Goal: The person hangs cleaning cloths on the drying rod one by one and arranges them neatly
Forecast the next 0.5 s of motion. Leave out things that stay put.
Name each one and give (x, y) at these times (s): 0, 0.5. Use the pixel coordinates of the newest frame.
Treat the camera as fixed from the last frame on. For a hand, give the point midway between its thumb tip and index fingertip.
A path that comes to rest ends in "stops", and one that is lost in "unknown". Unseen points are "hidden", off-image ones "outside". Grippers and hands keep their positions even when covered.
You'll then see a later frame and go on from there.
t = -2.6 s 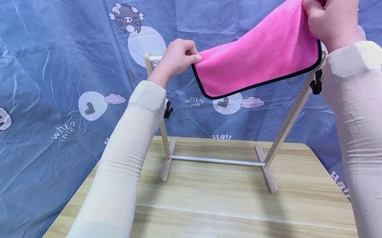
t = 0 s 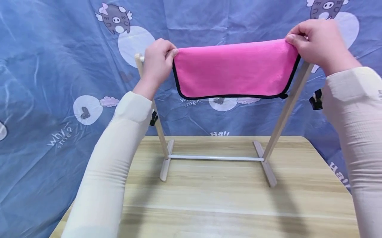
pink cloth with black trim: (233, 70) (219, 70)
left hand: (179, 48) (165, 49)
right hand: (293, 36) (278, 34)

